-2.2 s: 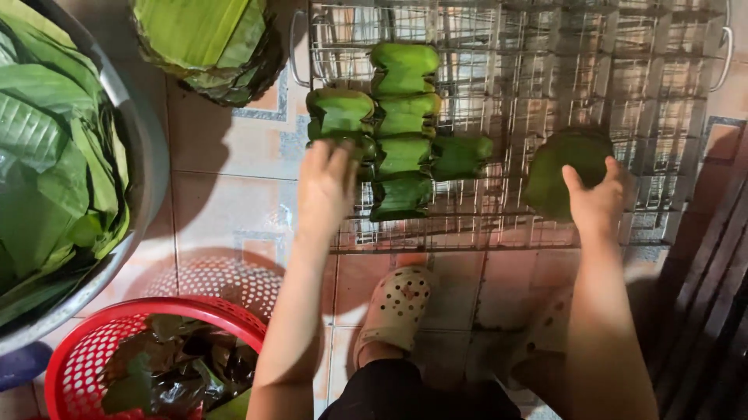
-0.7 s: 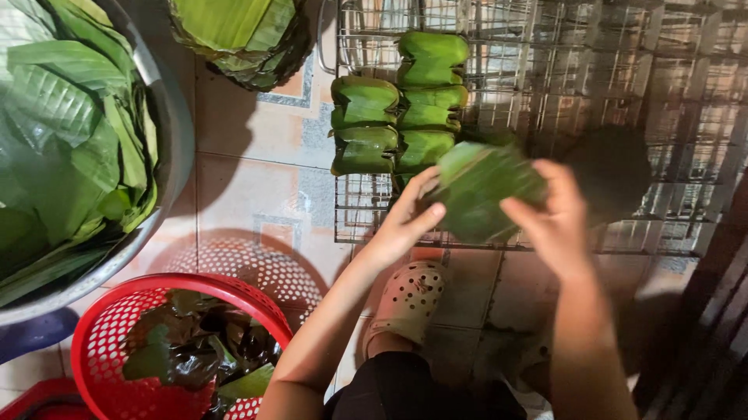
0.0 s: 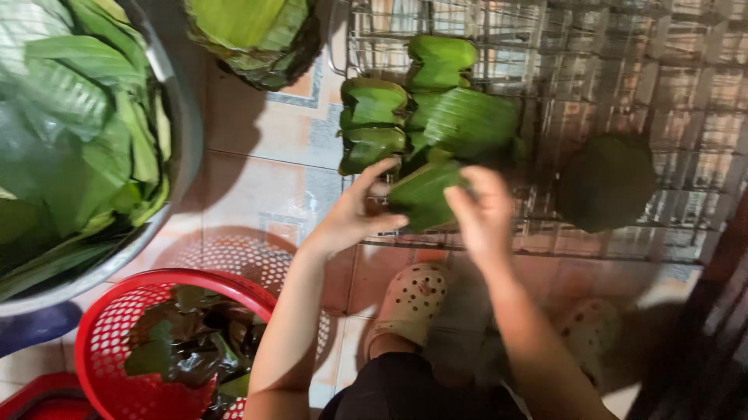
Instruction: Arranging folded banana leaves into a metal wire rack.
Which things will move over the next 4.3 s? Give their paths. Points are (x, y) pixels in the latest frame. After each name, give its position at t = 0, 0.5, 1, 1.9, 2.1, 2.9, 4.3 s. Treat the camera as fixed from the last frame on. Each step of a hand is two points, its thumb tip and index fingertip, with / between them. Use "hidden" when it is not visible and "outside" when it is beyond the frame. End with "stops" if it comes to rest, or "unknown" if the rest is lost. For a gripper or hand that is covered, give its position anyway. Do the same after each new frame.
green banana leaf piece: (427, 196) (354, 178) (360, 187) (385, 193) stops
green banana leaf piece: (472, 126) (472, 126) (472, 126) (466, 202) (467, 219) (516, 229) (485, 199)
left hand: (404, 221)/(395, 164) (383, 209)/(387, 168) (323, 189)/(331, 168) (464, 204)/(455, 176) (465, 218)/(464, 196) (515, 234)/(517, 216) (448, 212)/(464, 187)
right hand: (451, 189)/(457, 174) (389, 184)/(394, 178) (390, 193)/(384, 185) (499, 202)/(499, 193) (589, 188)/(611, 157) (540, 226)/(540, 203) (525, 208)/(509, 199)

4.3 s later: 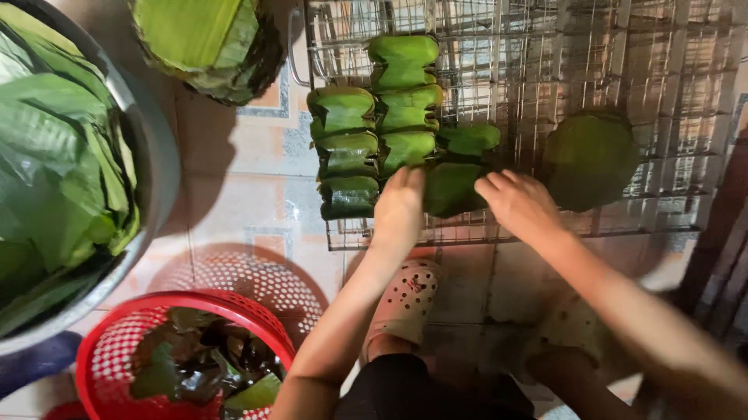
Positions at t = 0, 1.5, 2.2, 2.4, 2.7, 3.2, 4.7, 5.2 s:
green banana leaf piece: (453, 189) (467, 183) stops
green banana leaf piece: hidden hidden hidden hidden hidden (582, 159) (393, 235) (401, 232)
left hand: (418, 206)/(430, 180) (446, 232)/(453, 207) (425, 249)/(422, 215) (438, 246)/(446, 230) (438, 242)/(447, 231) (438, 241)/(446, 229) (373, 246)/(379, 229) (380, 245)/(386, 235)
right hand: (495, 194)/(478, 186) (486, 223)/(492, 217) (497, 232)/(474, 224) (489, 237)/(484, 233) (542, 168)/(541, 158) (572, 153)/(592, 115) (433, 230)/(422, 227) (439, 221)/(428, 214)

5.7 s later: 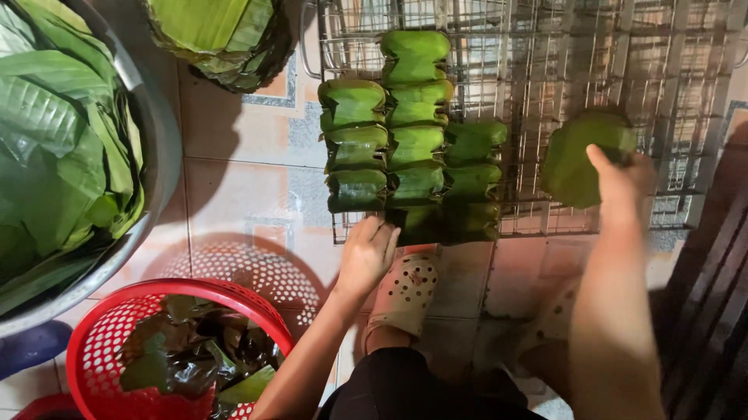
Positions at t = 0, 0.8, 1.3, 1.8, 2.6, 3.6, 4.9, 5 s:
metal wire rack: (524, 70) (524, 70) (524, 70) (524, 70) (520, 77) (526, 41) (560, 8) (560, 8)
green banana leaf piece: (587, 156) (344, 230) (325, 235) (326, 231) (354, 233) (333, 213) stops
green banana leaf piece: hidden hidden hidden hidden hidden (530, 171) (494, 131) (453, 117)
left hand: (398, 231)/(389, 235) (325, 228)/(314, 211) (372, 236)/(360, 224) (361, 254)/(363, 223) (331, 247)/(336, 232) (398, 244)/(388, 242) (484, 132)/(476, 117) (444, 119)/(436, 106)
right hand: (591, 150)/(608, 152) (375, 228)/(380, 232) (372, 228)/(375, 224) (376, 236)/(372, 230) (432, 273)/(409, 257) (657, 181)/(650, 192) (520, 119)/(519, 116) (490, 105)/(484, 102)

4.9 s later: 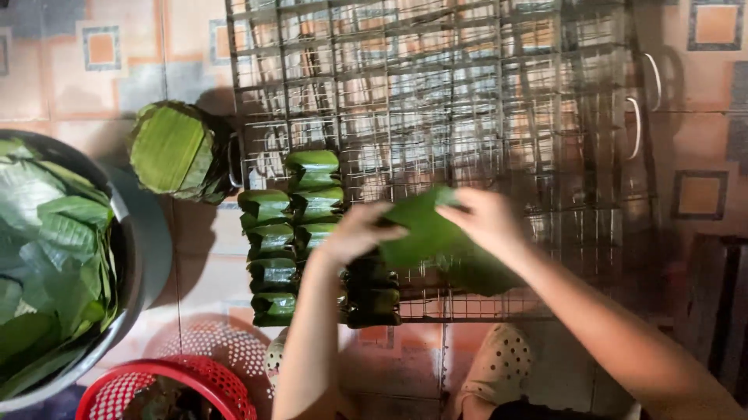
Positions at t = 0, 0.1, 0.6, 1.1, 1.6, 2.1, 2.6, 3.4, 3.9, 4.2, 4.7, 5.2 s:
green banana leaf piece: (421, 228) (385, 216) (347, 201) (354, 202) (371, 205) stops
green banana leaf piece: hidden hidden hidden hidden (481, 259) (483, 259) (404, 168) (407, 171) (415, 172) (419, 169) stops
green banana leaf piece: hidden hidden hidden hidden hidden hidden hidden hidden (463, 260) (463, 260) (472, 258) (458, 164)
left hand: (402, 234)/(403, 218) (371, 223)/(369, 209) (382, 215)/(382, 196) (347, 215)/(346, 206) (379, 219)/(379, 214) (473, 282)/(469, 263) (382, 168)/(374, 145) (388, 181)/(393, 170) (391, 175)/(394, 171) (394, 171)/(395, 168) (398, 168)/(398, 167) (434, 174)/(430, 163)
right hand: (443, 216)/(446, 211) (418, 204)/(416, 200) (389, 210)/(387, 203) (379, 212)/(357, 210) (499, 257)/(456, 235) (495, 261)/(489, 242) (433, 173)/(430, 174) (423, 174)/(397, 176) (460, 253)/(473, 226) (456, 251)/(454, 223) (457, 258)/(456, 246) (488, 163)/(486, 162)

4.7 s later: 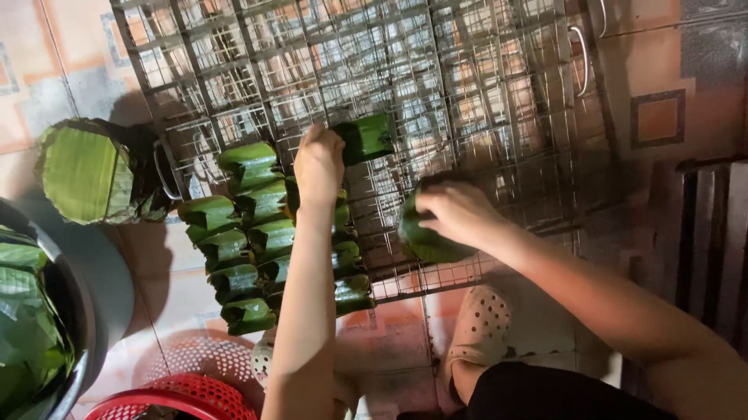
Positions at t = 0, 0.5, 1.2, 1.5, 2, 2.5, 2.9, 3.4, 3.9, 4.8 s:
green banana leaf piece: (365, 138) (357, 138) (345, 137) stops
green banana leaf piece: (435, 222) (406, 123) (405, 124) (406, 118) (418, 115) (391, 130) stops
green banana leaf piece: hidden (438, 221) (438, 221) (438, 221) (438, 221) (376, 218) (282, 165) (272, 149) (288, 155) (278, 159)
left hand: (340, 143)/(340, 142) (383, 139)/(377, 128) (372, 138)/(374, 121) (397, 130)/(394, 117) (389, 126)/(387, 121) (367, 237)/(372, 222) (267, 183)/(252, 165) (301, 169)/(295, 140) (274, 169)/(270, 162) (378, 216)/(370, 198)
right hand: (421, 224)/(419, 212) (438, 115)/(438, 114) (437, 121)/(412, 123) (431, 128)/(415, 129) (437, 199)/(427, 196) (355, 193)/(341, 172) (311, 154)/(315, 154) (310, 148)/(313, 151) (311, 158)/(295, 165) (441, 210)/(420, 193)

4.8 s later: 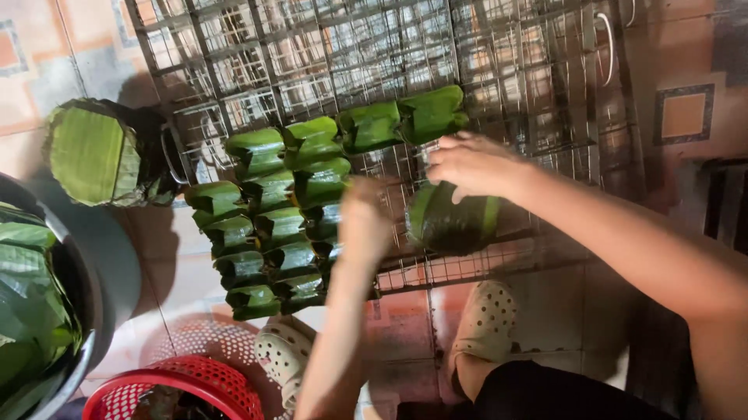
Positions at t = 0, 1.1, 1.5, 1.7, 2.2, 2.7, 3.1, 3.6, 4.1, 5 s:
small stack of round banana leaves: (453, 215) (453, 215) (453, 215) (453, 215) (457, 166) (487, 178) (491, 213) (522, 204) stops
dark olive banana leaf piece: (453, 215) (360, 172) (367, 178) (373, 181) (371, 142) stops
green banana leaf piece: hidden (449, 230) (449, 230) (449, 230) (450, 170) (479, 174) (480, 211) (376, 184) (381, 184) (389, 181)
left hand: (393, 204)/(385, 185) (394, 191)/(393, 161) (355, 189)/(351, 180) (356, 192)/(354, 187) (445, 223)/(399, 197) (462, 216)/(434, 192) (467, 217)/(424, 187) (356, 182)/(344, 160) (357, 200)/(364, 177) (414, 199)/(413, 178)
right hand: (458, 201)/(436, 182) (407, 176)/(407, 171) (391, 180)/(365, 180) (413, 197)/(403, 184) (466, 179)/(459, 130) (488, 172)/(477, 134) (492, 186)/(488, 167) (404, 178)/(402, 176) (413, 183)/(399, 179) (528, 219)/(492, 192)

